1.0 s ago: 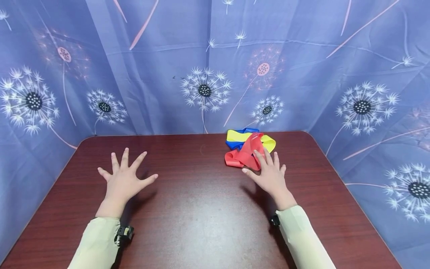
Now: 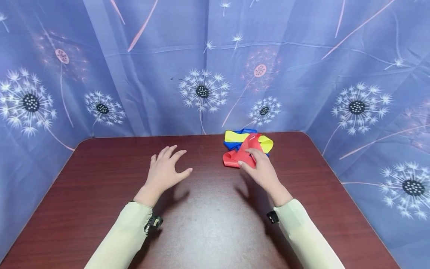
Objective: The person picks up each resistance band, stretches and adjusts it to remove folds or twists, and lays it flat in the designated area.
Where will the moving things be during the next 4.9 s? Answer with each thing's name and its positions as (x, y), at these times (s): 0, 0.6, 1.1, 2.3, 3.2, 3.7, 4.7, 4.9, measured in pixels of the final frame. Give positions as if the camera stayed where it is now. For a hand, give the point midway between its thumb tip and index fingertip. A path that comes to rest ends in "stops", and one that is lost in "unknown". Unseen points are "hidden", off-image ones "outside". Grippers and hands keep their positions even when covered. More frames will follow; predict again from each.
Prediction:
red resistance band: (243, 153) (243, 153) (243, 153) (246, 153) (246, 154) (244, 158) (237, 166) (234, 169)
left hand: (190, 160) (205, 154) (217, 151) (225, 156) (230, 156) (227, 161) (216, 162) (214, 167)
right hand: (245, 157) (256, 151) (260, 150) (264, 152) (265, 154) (261, 159) (257, 172) (254, 174)

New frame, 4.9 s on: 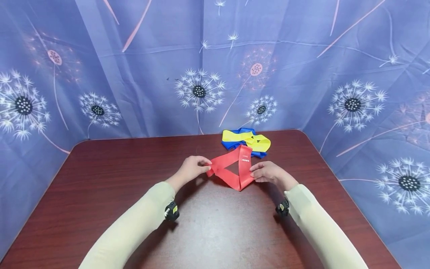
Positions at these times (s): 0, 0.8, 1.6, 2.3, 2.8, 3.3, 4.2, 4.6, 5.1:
red resistance band: (232, 169) (218, 181) (210, 191) (206, 193) (206, 193) (202, 188) (195, 185) (192, 188) (196, 191)
left hand: (212, 167) (193, 183) (182, 197) (179, 206) (179, 205) (176, 203) (154, 185) (150, 184) (158, 199)
right hand: (253, 173) (243, 190) (231, 204) (234, 173) (226, 173) (227, 169) (238, 174) (237, 183) (240, 181)

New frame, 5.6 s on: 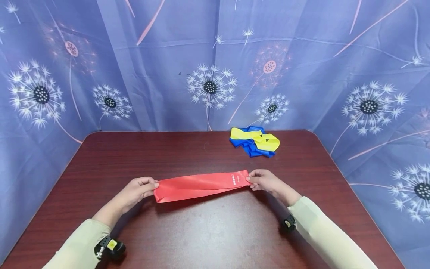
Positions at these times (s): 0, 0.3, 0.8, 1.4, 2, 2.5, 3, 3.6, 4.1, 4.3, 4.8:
red resistance band: (202, 186) (201, 188) (200, 192) (198, 194) (196, 202) (198, 206) stops
left hand: (161, 187) (158, 191) (160, 191) (155, 192) (153, 199) (153, 204) stops
right hand: (249, 180) (248, 184) (248, 190) (247, 195) (248, 203) (250, 209) (250, 211) stops

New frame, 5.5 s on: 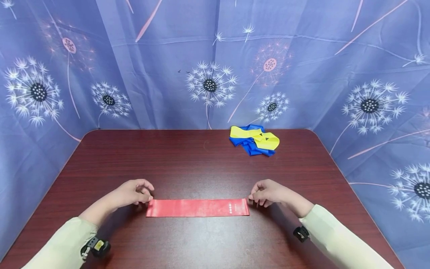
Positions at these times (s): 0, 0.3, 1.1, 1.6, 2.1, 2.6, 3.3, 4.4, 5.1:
yellow resistance band: (255, 137) (255, 137) (255, 137) (255, 137) (255, 137) (255, 137) (256, 137) (253, 124) (234, 144)
left hand: (153, 196) (159, 188) (188, 171) (199, 164) (204, 159) (208, 155) (214, 156) (214, 147) (225, 144)
right hand: (253, 198) (254, 189) (259, 163) (264, 154) (274, 142) (280, 138) (279, 143) (266, 106) (244, 128)

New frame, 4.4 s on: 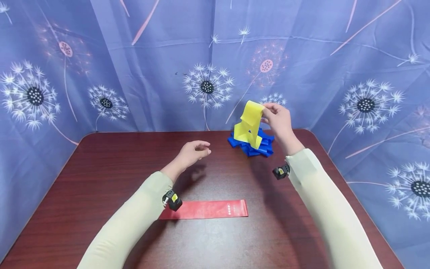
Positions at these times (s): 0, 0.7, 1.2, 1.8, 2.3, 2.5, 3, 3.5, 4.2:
yellow resistance band: (250, 125) (232, 146) (227, 155) (211, 173) (212, 172) (214, 171) (217, 162) (219, 155) (212, 153)
left hand: (212, 149) (223, 146) (222, 157) (209, 159) (211, 160) (213, 167) (212, 163) (218, 169) (192, 165)
right hand: (263, 107) (242, 129) (238, 140) (217, 166) (217, 165) (221, 162) (223, 151) (234, 128) (252, 129)

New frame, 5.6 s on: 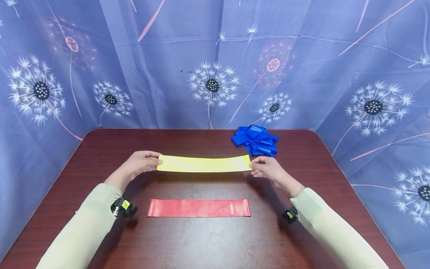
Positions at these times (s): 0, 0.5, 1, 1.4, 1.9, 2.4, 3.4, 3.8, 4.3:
yellow resistance band: (204, 164) (202, 172) (201, 180) (200, 186) (200, 189) stops
left hand: (164, 160) (162, 169) (160, 177) (159, 182) (158, 186) (158, 187) (158, 190) stops
right hand: (252, 165) (250, 173) (249, 182) (248, 189) (247, 192) (248, 195) stops

